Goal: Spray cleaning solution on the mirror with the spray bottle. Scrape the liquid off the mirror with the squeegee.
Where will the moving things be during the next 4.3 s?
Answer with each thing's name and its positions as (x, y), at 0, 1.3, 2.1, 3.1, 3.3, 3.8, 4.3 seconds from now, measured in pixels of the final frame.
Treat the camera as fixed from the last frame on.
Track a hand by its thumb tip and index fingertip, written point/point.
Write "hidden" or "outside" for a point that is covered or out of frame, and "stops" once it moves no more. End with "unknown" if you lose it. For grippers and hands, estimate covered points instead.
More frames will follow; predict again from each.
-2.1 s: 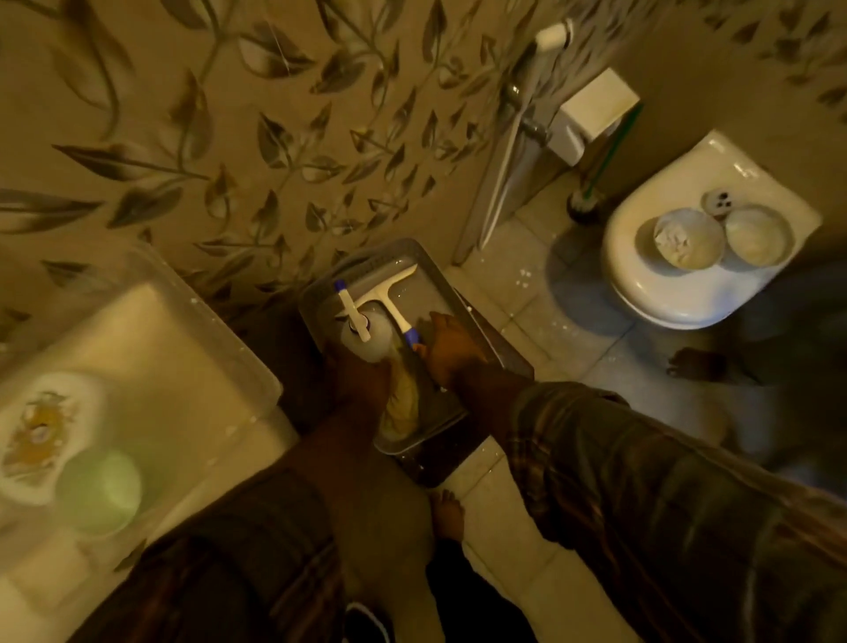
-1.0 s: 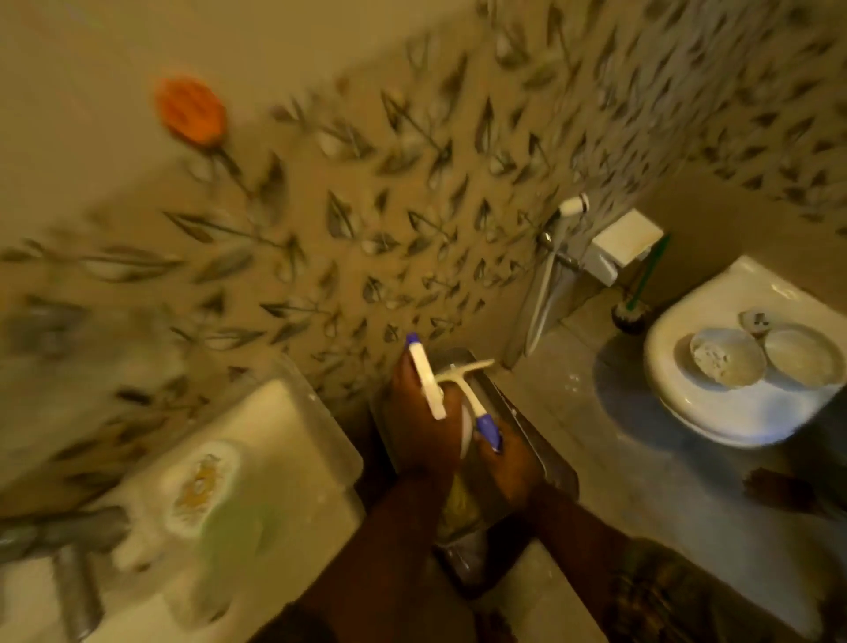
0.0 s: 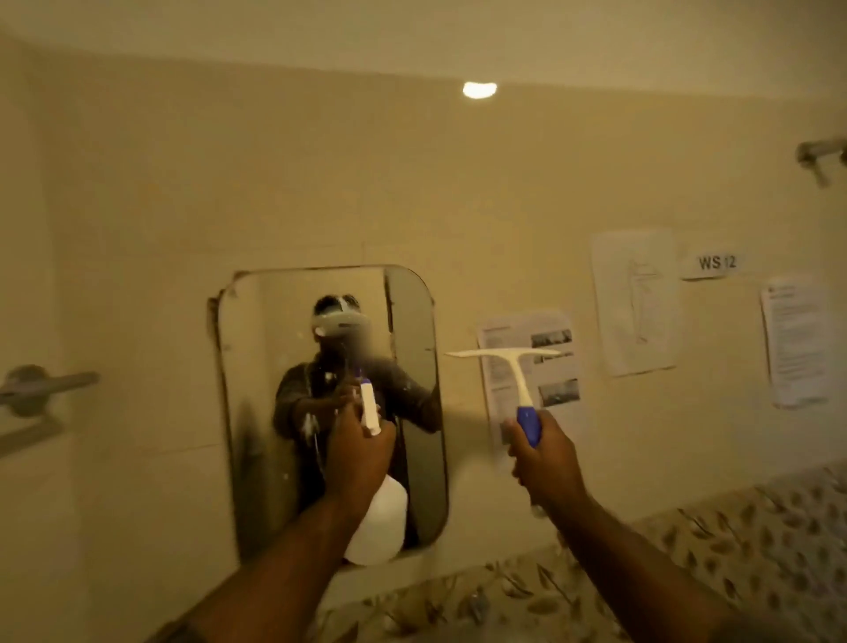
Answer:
white spray bottle with blue nozzle: (377, 504) (253, 617) (364, 591) (286, 546) (296, 549) (264, 563) (211, 532)
white squeegee with blue grip: (521, 387) (402, 312) (422, 318) (421, 471) (432, 547) (402, 427) (320, 298)
left hand: (387, 418)/(381, 410) (261, 516)/(266, 523) (374, 495)/(372, 500) (285, 443)/(274, 442) (296, 444)/(282, 442) (265, 448)/(261, 446) (220, 407)/(214, 407)
right hand: (508, 423)/(511, 429) (388, 339)/(399, 335) (413, 341)/(415, 345) (416, 504)/(425, 505) (429, 580)/(441, 581) (393, 454)/(383, 468) (313, 310)/(313, 320)

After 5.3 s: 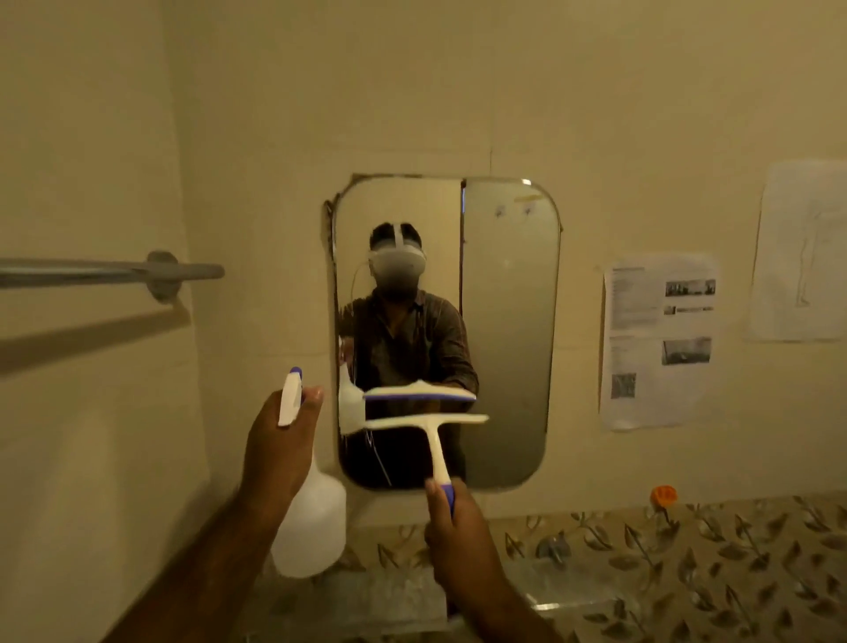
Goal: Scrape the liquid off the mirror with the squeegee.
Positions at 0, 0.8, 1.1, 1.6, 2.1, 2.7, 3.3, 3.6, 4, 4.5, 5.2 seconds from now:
white spray bottle with blue nozzle: (310, 506) (291, 454) (290, 484) (291, 488) (374, 403) (404, 453) (408, 455) (409, 428) (413, 458) (399, 478) (294, 448)
white squeegee with blue grip: (438, 455) (387, 309) (384, 464) (450, 404) (513, 208) (510, 454) (596, 275) (594, 221) (572, 414) (571, 422) (372, 238)
left hand: (319, 389)/(315, 390) (302, 349)/(300, 352) (297, 377)/(297, 383) (302, 383)/(297, 391) (386, 294)/(368, 287) (414, 341)/(401, 336) (417, 340)/(395, 334) (413, 319)/(392, 322) (424, 345)/(406, 331) (407, 370)/(389, 361) (294, 339)/(293, 345)
right hand: (425, 480)/(419, 500) (378, 337)/(382, 332) (374, 494)/(378, 506) (434, 432)/(429, 452) (501, 218)/(486, 236) (505, 481)/(500, 496) (586, 293)/(568, 313) (585, 231)/(575, 250) (568, 441)/(562, 457) (565, 449)/(559, 475) (369, 255)/(378, 256)

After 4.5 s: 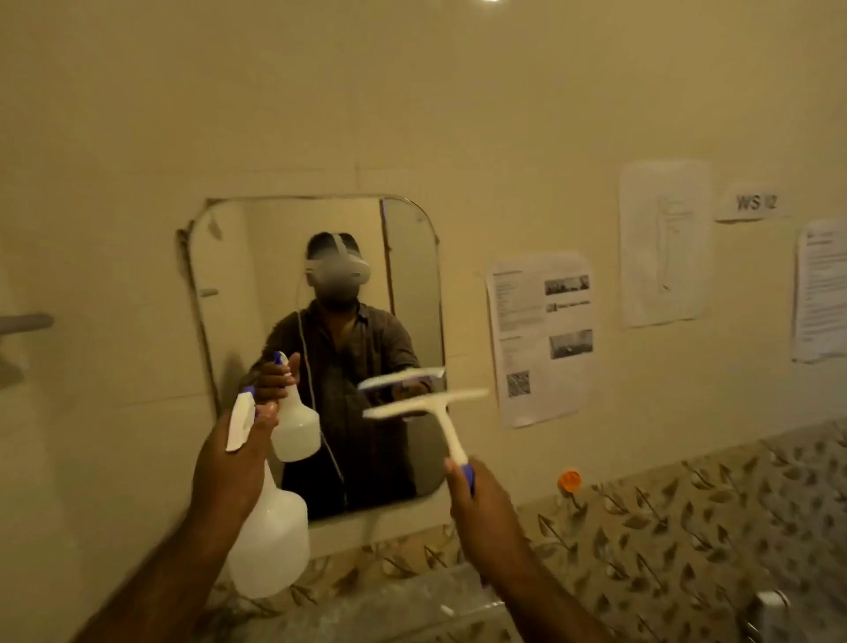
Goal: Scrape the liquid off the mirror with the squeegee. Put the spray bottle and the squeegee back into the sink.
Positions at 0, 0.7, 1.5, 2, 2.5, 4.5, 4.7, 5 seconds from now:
white spray bottle with blue nozzle: (269, 524) (138, 513) (127, 564) (187, 546) (277, 526) hidden outside outside
white squeegee with blue grip: (450, 434) (223, 268) (263, 551) (354, 462) (415, 548) outside outside outside
left hand: (270, 406)/(258, 396) (130, 390)/(139, 394) (128, 440)/(135, 441) (190, 427)/(187, 422) (283, 410)/(269, 397) unknown
right hand: (444, 463)/(442, 489) (217, 287)/(236, 286) (250, 584)/(264, 598) (344, 492)/(349, 513) (399, 583)/(404, 558) outside outside outside

